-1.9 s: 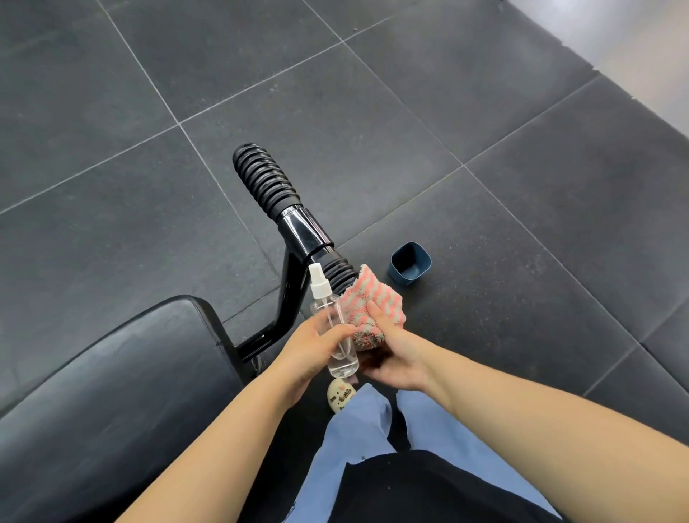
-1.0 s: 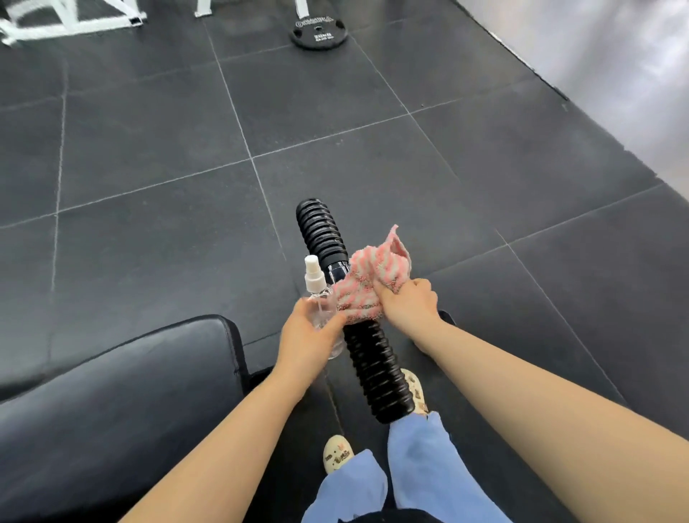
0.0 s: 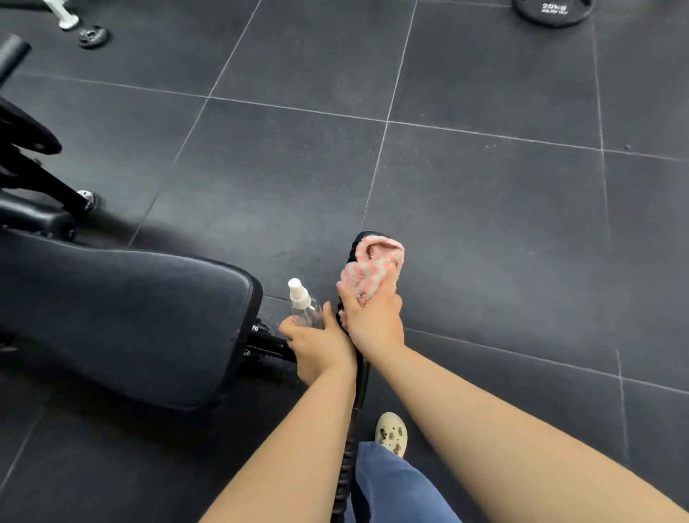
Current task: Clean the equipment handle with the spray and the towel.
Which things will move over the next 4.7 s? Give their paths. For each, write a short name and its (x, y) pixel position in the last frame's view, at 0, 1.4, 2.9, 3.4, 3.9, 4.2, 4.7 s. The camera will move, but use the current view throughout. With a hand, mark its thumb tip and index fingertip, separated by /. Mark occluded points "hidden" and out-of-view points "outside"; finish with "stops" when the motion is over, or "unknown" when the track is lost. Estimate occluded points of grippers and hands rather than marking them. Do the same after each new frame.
clear spray bottle with white nozzle: (306, 314) (312, 313) (312, 312) (310, 312) (312, 309) (313, 309) (292, 269)
pink and white striped towel: (371, 267) (389, 265) (397, 298) (382, 340) (380, 348) (374, 317) (359, 275)
left hand: (325, 301)/(300, 322) (327, 304)/(304, 318) (326, 303)/(305, 319) (325, 303)/(305, 321) (324, 302)/(302, 317) (328, 303)/(304, 317) (306, 258)/(307, 259)
right hand: (343, 276)/(385, 260) (363, 225)/(365, 233) (373, 249)/(365, 272) (373, 294)/(370, 310) (377, 317)/(364, 319) (373, 279)/(373, 275) (339, 271)/(348, 223)

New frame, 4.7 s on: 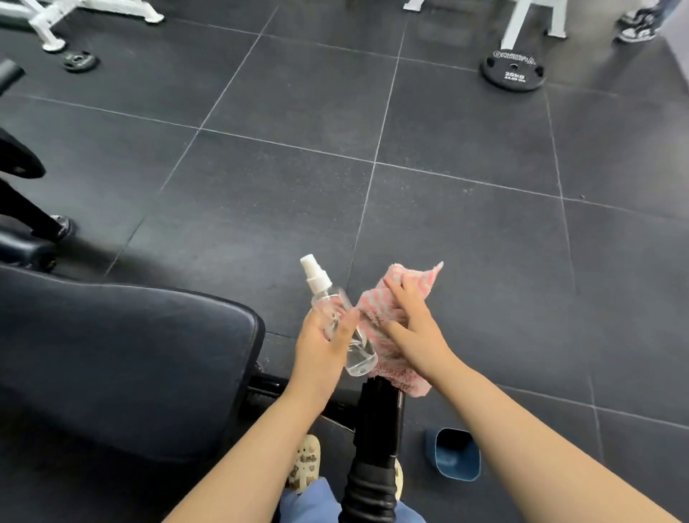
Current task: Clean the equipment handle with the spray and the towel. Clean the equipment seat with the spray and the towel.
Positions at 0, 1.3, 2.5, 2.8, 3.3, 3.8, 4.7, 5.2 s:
clear spray bottle with white nozzle: (339, 318) (439, 334) (461, 327) (469, 340) (454, 343) (438, 351) outside outside
pink and white striped towel: (394, 321) (394, 315) (371, 302) (360, 342) (392, 329) (392, 371) outside outside
left hand: (353, 308)/(353, 309) (379, 271)/(392, 299) (387, 295)/(409, 319) (370, 321)/(389, 348) (403, 358)/(388, 321) (401, 405)/(413, 368) outside outside
right hand: (376, 318)/(381, 272) (409, 352)/(416, 339) (431, 340)/(437, 335) (439, 351)/(444, 347) (429, 364)/(434, 365) (412, 369)/(429, 351) outside outside

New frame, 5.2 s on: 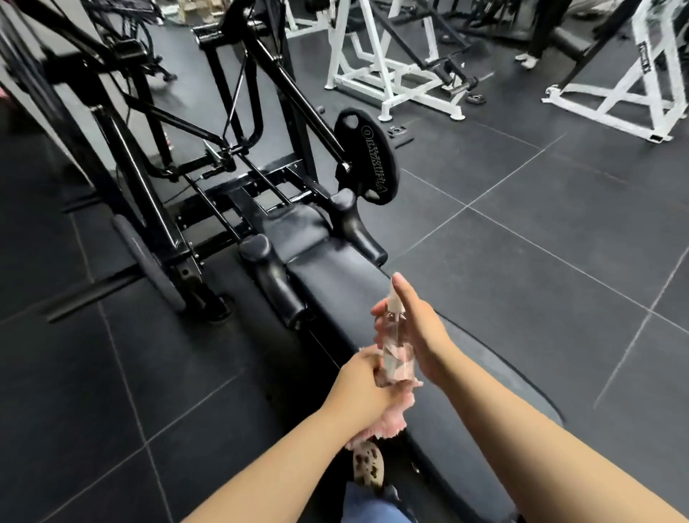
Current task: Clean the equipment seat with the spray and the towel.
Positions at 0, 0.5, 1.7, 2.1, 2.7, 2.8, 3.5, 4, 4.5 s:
clear spray bottle with white nozzle: (396, 336) (367, 234) hidden hidden outside outside (446, 392) (483, 415) (528, 494)
pink and white striped towel: (388, 410) (306, 288) (268, 255) (312, 282) (371, 347) (374, 354) (329, 331) (344, 319) (403, 351)
left hand: (412, 384)/(407, 367) (326, 267)/(320, 273) (298, 251)/(291, 260) (345, 274)/(323, 285) (409, 337)/(394, 342) (412, 344)/(399, 347) (360, 322)/(358, 328) (374, 318)/(373, 326) (432, 361)/(436, 359)
right hand: (390, 276)/(374, 317) (346, 165)/(344, 200) (391, 216)/(392, 238) (462, 255)/(459, 286) (619, 448)/(594, 491) (607, 470)/(584, 516) (451, 315)/(436, 343) (509, 346)/(486, 372) (568, 422)/(531, 441)

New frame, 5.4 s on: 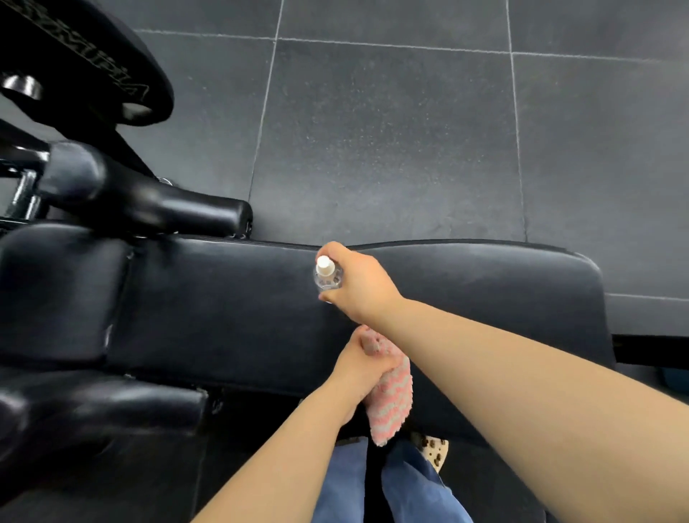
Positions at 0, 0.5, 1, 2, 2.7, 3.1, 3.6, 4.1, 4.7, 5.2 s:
clear spray bottle with white nozzle: (327, 278) (168, 299) (175, 302) (175, 302) hidden hidden hidden hidden hidden hidden
pink and white striped towel: (389, 388) (333, 366) (275, 342) (562, 279) (545, 314) (539, 375) (535, 361) (533, 315) (542, 300) (555, 338)
right hand: (320, 292)/(319, 262) (161, 301)/(149, 285) (292, 284)/(306, 271) (666, 281)/(651, 277) (638, 369)/(635, 368) (635, 437)/(656, 428) (537, 350)/(535, 325) (545, 292)/(545, 268) (560, 275)/(577, 248) (564, 343)/(586, 316)

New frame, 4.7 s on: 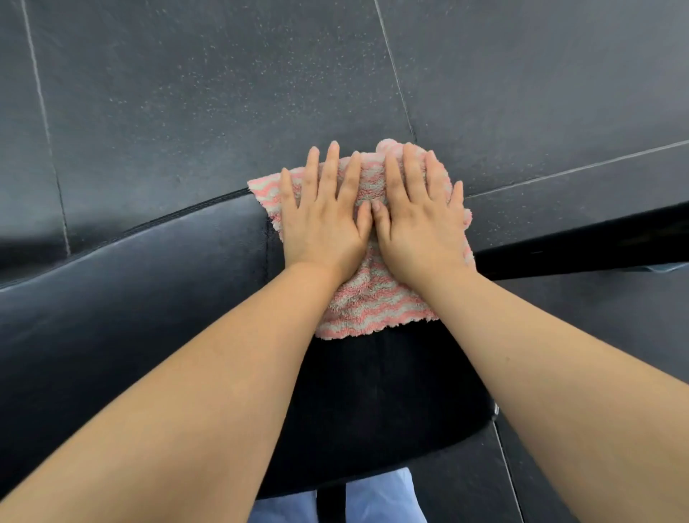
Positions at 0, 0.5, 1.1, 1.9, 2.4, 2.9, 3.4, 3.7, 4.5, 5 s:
pink and white striped towel: (368, 246) (384, 302) (358, 400) (306, 293) (289, 263) (337, 395) (414, 387) (427, 356) (425, 324) (415, 253)
left hand: (365, 199)/(352, 147) (383, 306)/(370, 248) (350, 445)/(343, 389) (285, 257)/(264, 200) (270, 245)/(243, 196) (325, 430)/(296, 384) (435, 406)/(419, 351) (472, 325)/(466, 271) (457, 297)/(453, 250) (401, 196)/(385, 150)
right hand: (380, 202)/(396, 153) (395, 307)/(427, 252) (373, 438)/(404, 392) (298, 257)/(299, 200) (281, 233)/(280, 182) (349, 413)/(364, 357) (453, 404)/(476, 356) (477, 318)/(487, 280) (465, 263)/(439, 266) (437, 207)/(427, 209)

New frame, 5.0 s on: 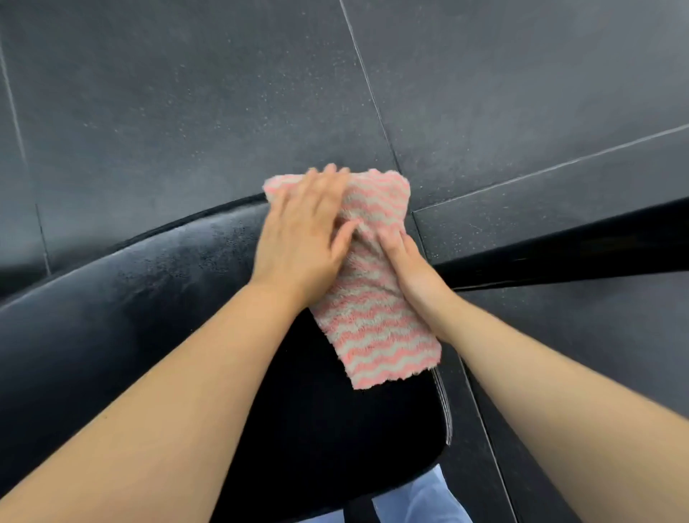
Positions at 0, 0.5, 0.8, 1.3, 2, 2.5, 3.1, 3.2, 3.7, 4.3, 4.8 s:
pink and white striped towel: (361, 275) (355, 253) (312, 235) (234, 247) (199, 244) (169, 242) (150, 280) (146, 282) (107, 306) (113, 302) (238, 256)
left hand: (337, 219)/(323, 171) (142, 210)/(154, 209) (134, 211)/(142, 200) (125, 215)/(137, 207) (125, 210)/(138, 196) (110, 223)/(111, 194) outside/(11, 293) outside/(8, 275) outside/(3, 259) outside (8, 272)/outside
right hand: (374, 229)/(379, 226) (328, 172)/(339, 200) (234, 190)/(265, 218) (155, 233)/(170, 253) unknown

